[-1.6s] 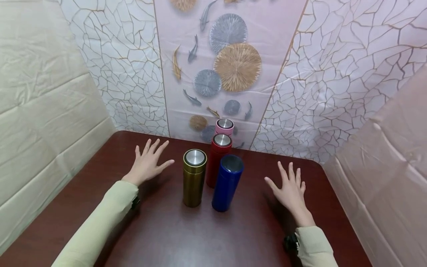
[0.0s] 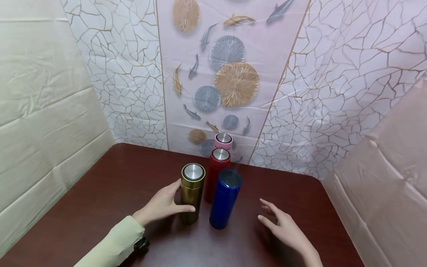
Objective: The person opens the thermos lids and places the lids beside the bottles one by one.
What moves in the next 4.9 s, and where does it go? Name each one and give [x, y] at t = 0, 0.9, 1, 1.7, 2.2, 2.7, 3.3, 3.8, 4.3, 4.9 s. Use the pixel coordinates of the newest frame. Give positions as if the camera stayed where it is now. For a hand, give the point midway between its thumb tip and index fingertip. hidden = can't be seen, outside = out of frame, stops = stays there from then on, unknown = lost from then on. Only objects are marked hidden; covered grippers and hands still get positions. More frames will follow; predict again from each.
gold thermos bottle: [191, 200] [185, 200] [184, 200] [183, 204] [189, 210] [197, 222] [200, 234] [202, 247] [197, 235] [191, 237]
gold thermos lid: [193, 175] [192, 178] [190, 176] [204, 180] [220, 193] [235, 213] [241, 226] [241, 238] [236, 229] [231, 234]
left hand: [197, 192] [196, 195] [195, 195] [197, 199] [208, 208] [218, 222] [222, 236] [222, 248] [216, 236] [210, 237]
right hand: [262, 206] [266, 207] [268, 205] [273, 196] [265, 196] [243, 216] [236, 226] [235, 235] [231, 227] [226, 234]

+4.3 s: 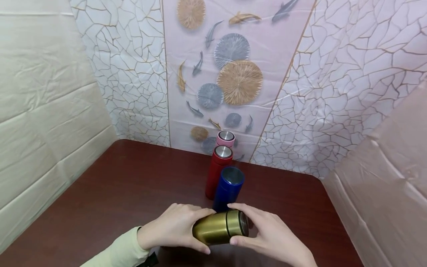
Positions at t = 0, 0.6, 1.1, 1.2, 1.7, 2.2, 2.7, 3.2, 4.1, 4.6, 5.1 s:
gold thermos bottle: [199, 231] [192, 232] [191, 232] [191, 230] [192, 223] stops
left hand: [218, 232] [212, 232] [212, 233] [212, 232] [213, 224] stops
right hand: [234, 223] [228, 229] [231, 228] [229, 227] [230, 213] [228, 224] [230, 220] [228, 222] [230, 232] [228, 220] [227, 226]

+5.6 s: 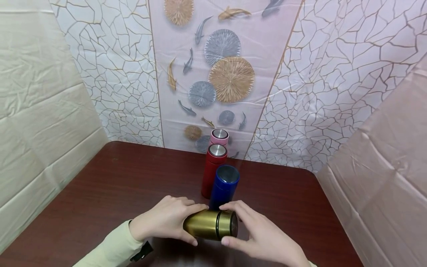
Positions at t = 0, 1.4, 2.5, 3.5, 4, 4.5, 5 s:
gold thermos lid: [228, 225] [231, 228] [233, 229] [232, 228] [233, 228] [233, 224] [253, 206]
left hand: [208, 224] [208, 225] [207, 225] [206, 226] [207, 227] [206, 225] [196, 222]
right hand: [226, 223] [228, 226] [232, 229] [233, 230] [233, 229] [236, 225] [255, 207]

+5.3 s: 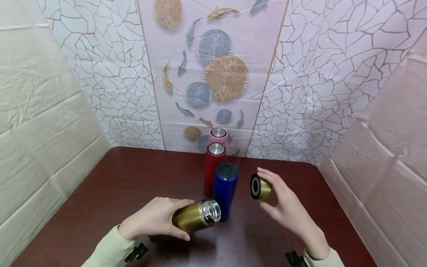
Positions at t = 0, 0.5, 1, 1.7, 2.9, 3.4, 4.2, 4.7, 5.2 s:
gold thermos bottle: [184, 220] [184, 220] [186, 223] [187, 223] [180, 219] [162, 192] [149, 167] stops
gold thermos lid: [261, 188] [266, 178] [267, 184] [264, 191] [272, 196] stops
left hand: [198, 219] [198, 220] [199, 223] [200, 223] [193, 217] [173, 189] [157, 161] stops
right hand: [263, 187] [267, 178] [267, 183] [265, 188] [274, 196] stops

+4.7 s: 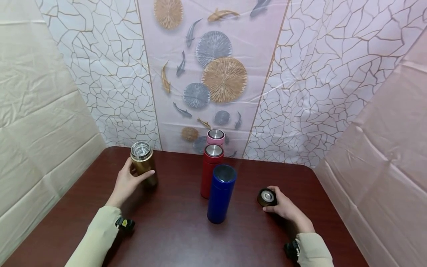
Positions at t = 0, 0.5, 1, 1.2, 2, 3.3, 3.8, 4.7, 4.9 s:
left hand: [152, 161] [153, 164] [151, 161] [150, 160] [150, 160] [198, 175] [211, 184] [223, 196] [224, 197]
right hand: [269, 197] [268, 197] [269, 197] [268, 197] [269, 196] [271, 188] [266, 190] [265, 193] [264, 193]

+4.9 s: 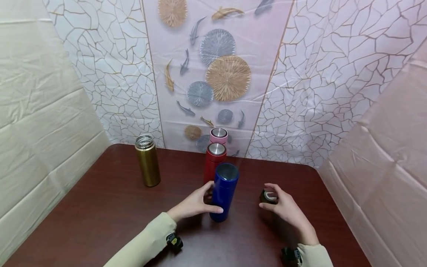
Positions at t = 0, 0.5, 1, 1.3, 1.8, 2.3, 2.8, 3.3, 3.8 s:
blue thermos bottle: [223, 193] [224, 192] [224, 193] [225, 192] [223, 196] [209, 201] [201, 202] stops
left hand: [226, 195] [228, 194] [228, 195] [231, 194] [228, 197] [213, 200] [204, 201] [202, 203] [203, 205]
right hand: [266, 192] [266, 193] [265, 191] [264, 191] [262, 192] [258, 193] [251, 195] [243, 197] [235, 200]

